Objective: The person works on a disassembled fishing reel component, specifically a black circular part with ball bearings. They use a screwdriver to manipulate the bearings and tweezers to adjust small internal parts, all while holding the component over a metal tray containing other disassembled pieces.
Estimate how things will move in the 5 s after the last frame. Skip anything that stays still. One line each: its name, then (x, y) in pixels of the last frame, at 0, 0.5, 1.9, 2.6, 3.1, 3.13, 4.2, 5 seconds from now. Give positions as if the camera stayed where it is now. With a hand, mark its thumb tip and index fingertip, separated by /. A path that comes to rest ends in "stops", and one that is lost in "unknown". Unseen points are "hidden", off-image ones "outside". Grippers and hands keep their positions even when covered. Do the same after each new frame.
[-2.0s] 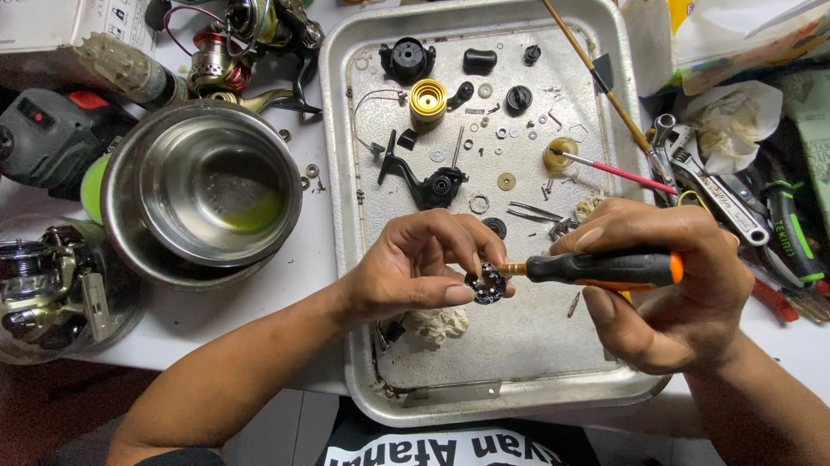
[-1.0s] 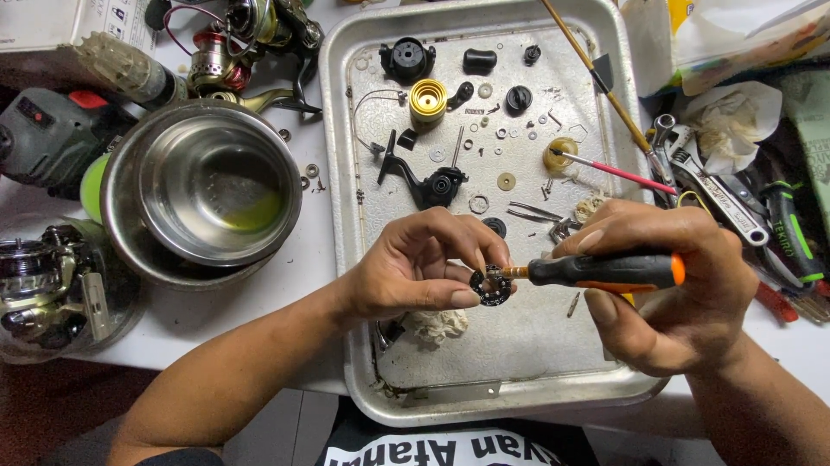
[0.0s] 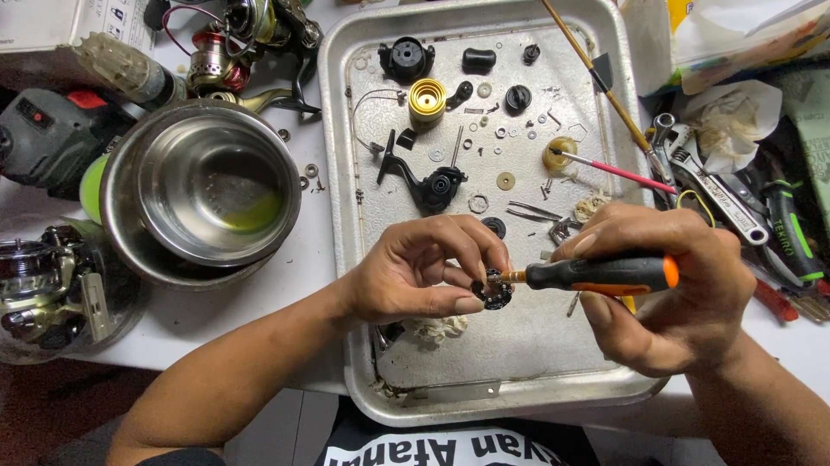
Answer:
black circular bearing part: (493, 290) (494, 291) (480, 266) (483, 267) (482, 267) (482, 267) (493, 284) (492, 282)
black and orange screwdriver: (589, 274) (594, 273) (571, 310) (569, 311) (570, 312) (570, 312) (565, 303) (562, 305)
left hand: (475, 306)/(477, 277) (476, 307)/(478, 280) (480, 297)/(466, 227) (484, 299)/(468, 228) (482, 300)/(466, 228) (482, 300)/(466, 228) (478, 309)/(469, 214) (480, 309)/(469, 209)
right hand: (590, 292)/(597, 241) (595, 287)/(604, 243) (510, 299)/(491, 268) (512, 299)/(491, 272) (515, 298)/(489, 273) (515, 298)/(490, 273) (501, 299)/(506, 267) (502, 299)/(504, 270)

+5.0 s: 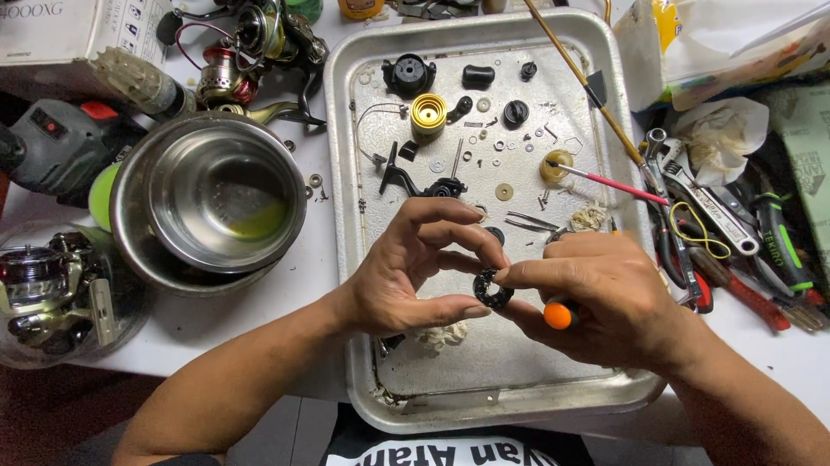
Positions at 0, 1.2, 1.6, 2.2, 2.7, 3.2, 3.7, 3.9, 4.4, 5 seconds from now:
black circular bearing part: (493, 287) (495, 292) (499, 289) (490, 270) (486, 245) (490, 248) (491, 251) (489, 253) (492, 265) (494, 275)
black and orange screwdriver: (560, 311) (558, 299) (563, 298) (550, 282) (546, 255) (550, 262) (548, 264) (551, 259) (560, 269) (558, 285)
left hand: (481, 314)/(471, 217) (474, 314)/(481, 209) (469, 307)/(490, 210) (469, 282)/(488, 208) (471, 268)/(473, 205) (474, 271)/(472, 206) (475, 275)/(472, 209) (475, 274)/(472, 206) (469, 280)/(480, 217) (475, 290)/(486, 227)
right hand: (502, 305)/(504, 277) (496, 318)/(498, 266) (496, 317)/(504, 265) (485, 292)/(497, 243) (494, 260)/(487, 219) (496, 265)/(489, 229) (498, 264)/(491, 229) (508, 264)/(491, 226) (507, 274)/(498, 242) (506, 289)/(502, 260)

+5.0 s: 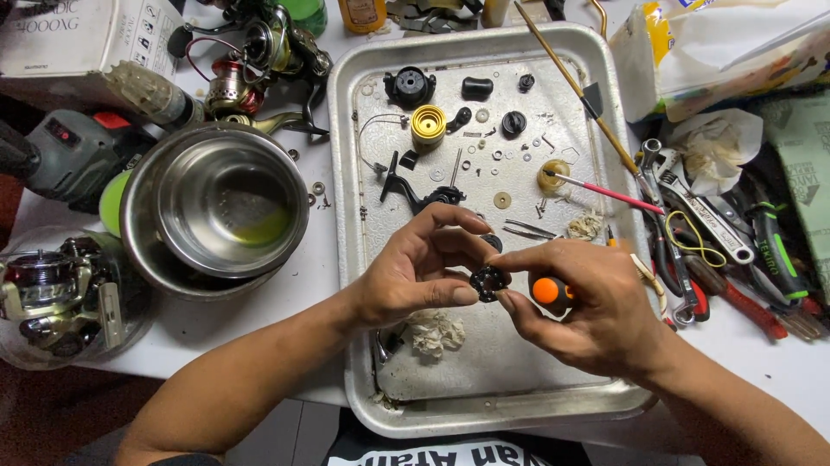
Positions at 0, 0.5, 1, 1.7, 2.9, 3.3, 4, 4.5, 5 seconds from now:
black circular bearing part: (489, 282) (488, 292) (488, 305) (490, 302) (491, 297) (487, 283) stops
black and orange screwdriver: (551, 293) (559, 288) (561, 283) (557, 285) (558, 279) (573, 287) (547, 309) stops
left hand: (470, 297)/(482, 235) (466, 304)/(475, 253) (468, 312)/(481, 278) (468, 311)/(480, 280) (471, 303)/(479, 275) (472, 301)/(475, 264) (479, 307)/(479, 267) stops
right hand: (500, 296)/(497, 267) (514, 294)/(498, 280) (510, 296)/(506, 292) (505, 298)/(508, 293) (507, 291)/(507, 288) (515, 287)/(520, 270) (496, 282)/(507, 275) stops

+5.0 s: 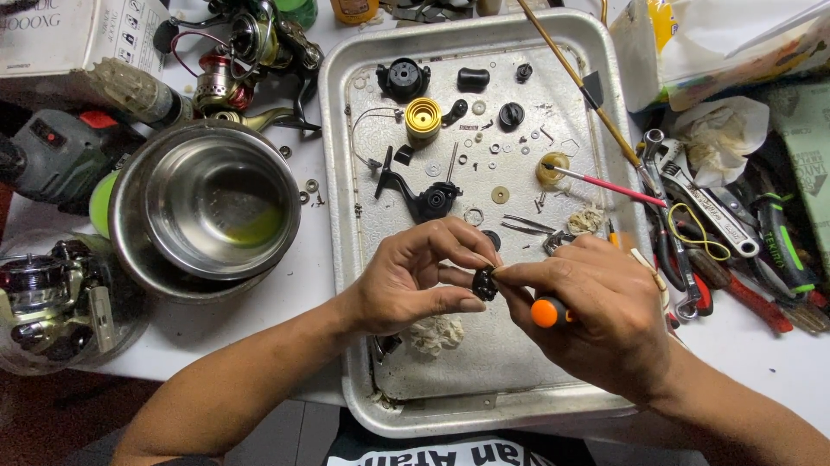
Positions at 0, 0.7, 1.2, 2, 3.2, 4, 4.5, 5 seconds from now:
black circular bearing part: (485, 285) (467, 259) (433, 224) (438, 225) (467, 278) stops
black and orange screwdriver: (547, 311) (582, 265) (555, 239) (495, 252) (587, 250) (575, 250) (573, 249) (566, 249)
left hand: (475, 305)/(472, 270) (449, 274)/(456, 240) (411, 239)/(420, 205) (419, 241)/(427, 207) (445, 288)/(482, 238) (444, 289)/(474, 246) (444, 286)/(467, 248) (443, 288)/(463, 254)
right hand: (498, 283)/(504, 278) (528, 257)/(524, 244) (515, 240)/(520, 249) (479, 266)/(474, 251) (632, 237)/(582, 230) (607, 238)/(566, 233) (608, 239)/(563, 233) (605, 236)/(557, 233)

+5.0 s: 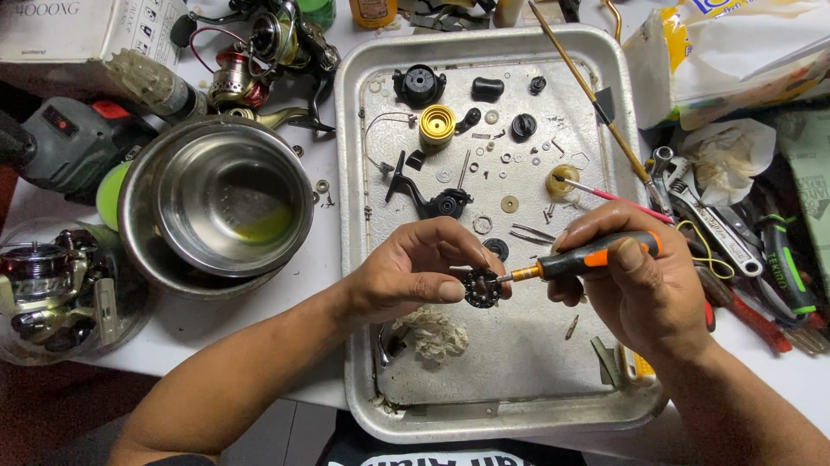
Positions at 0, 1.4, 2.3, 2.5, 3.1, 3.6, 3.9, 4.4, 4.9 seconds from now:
black and orange screwdriver: (581, 260) (573, 264) (576, 264) (576, 264) (573, 264) (574, 264) (573, 266) (647, 262) (615, 268)
left hand: (458, 294)/(478, 261) (456, 291)/(479, 257) (455, 295)/(474, 264) (454, 292)/(476, 263) (456, 293)/(474, 266) (456, 295)/(476, 268) (457, 295)/(477, 269) (459, 302)/(475, 272) (465, 310)/(489, 257)
right hand: (623, 250)/(571, 244) (601, 265)/(564, 247) (605, 268)/(564, 251) (605, 267)/(567, 251) (603, 266)/(565, 253) (600, 267)/(564, 253) (599, 270)/(563, 256) (663, 277)/(638, 249) (560, 271)/(566, 270)

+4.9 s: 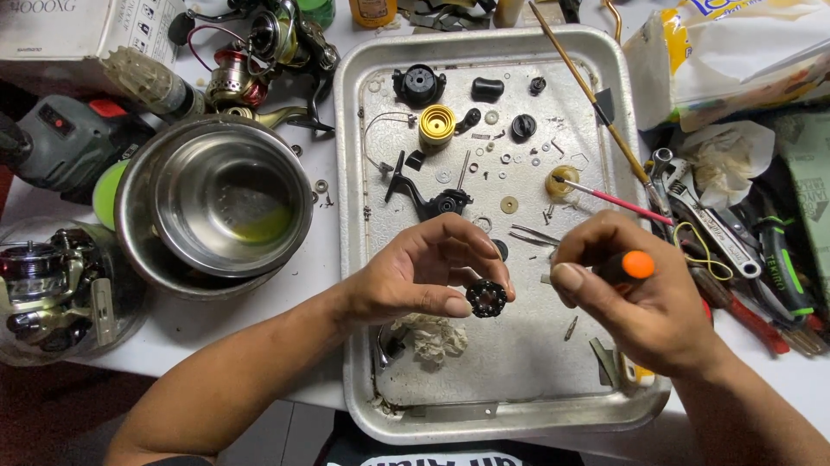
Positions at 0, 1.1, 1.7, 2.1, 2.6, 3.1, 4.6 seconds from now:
black circular bearing part: (486, 299) (482, 282) stops
black and orange screwdriver: (615, 269) (581, 309) (565, 321) (565, 321) (645, 301) (629, 335) (608, 316)
right hand: (561, 273)/(566, 271) (525, 292)/(534, 292) (512, 297)/(516, 293) (516, 295)/(519, 294) (642, 293)/(604, 275) (631, 350)/(591, 302) (604, 317)/(581, 293)

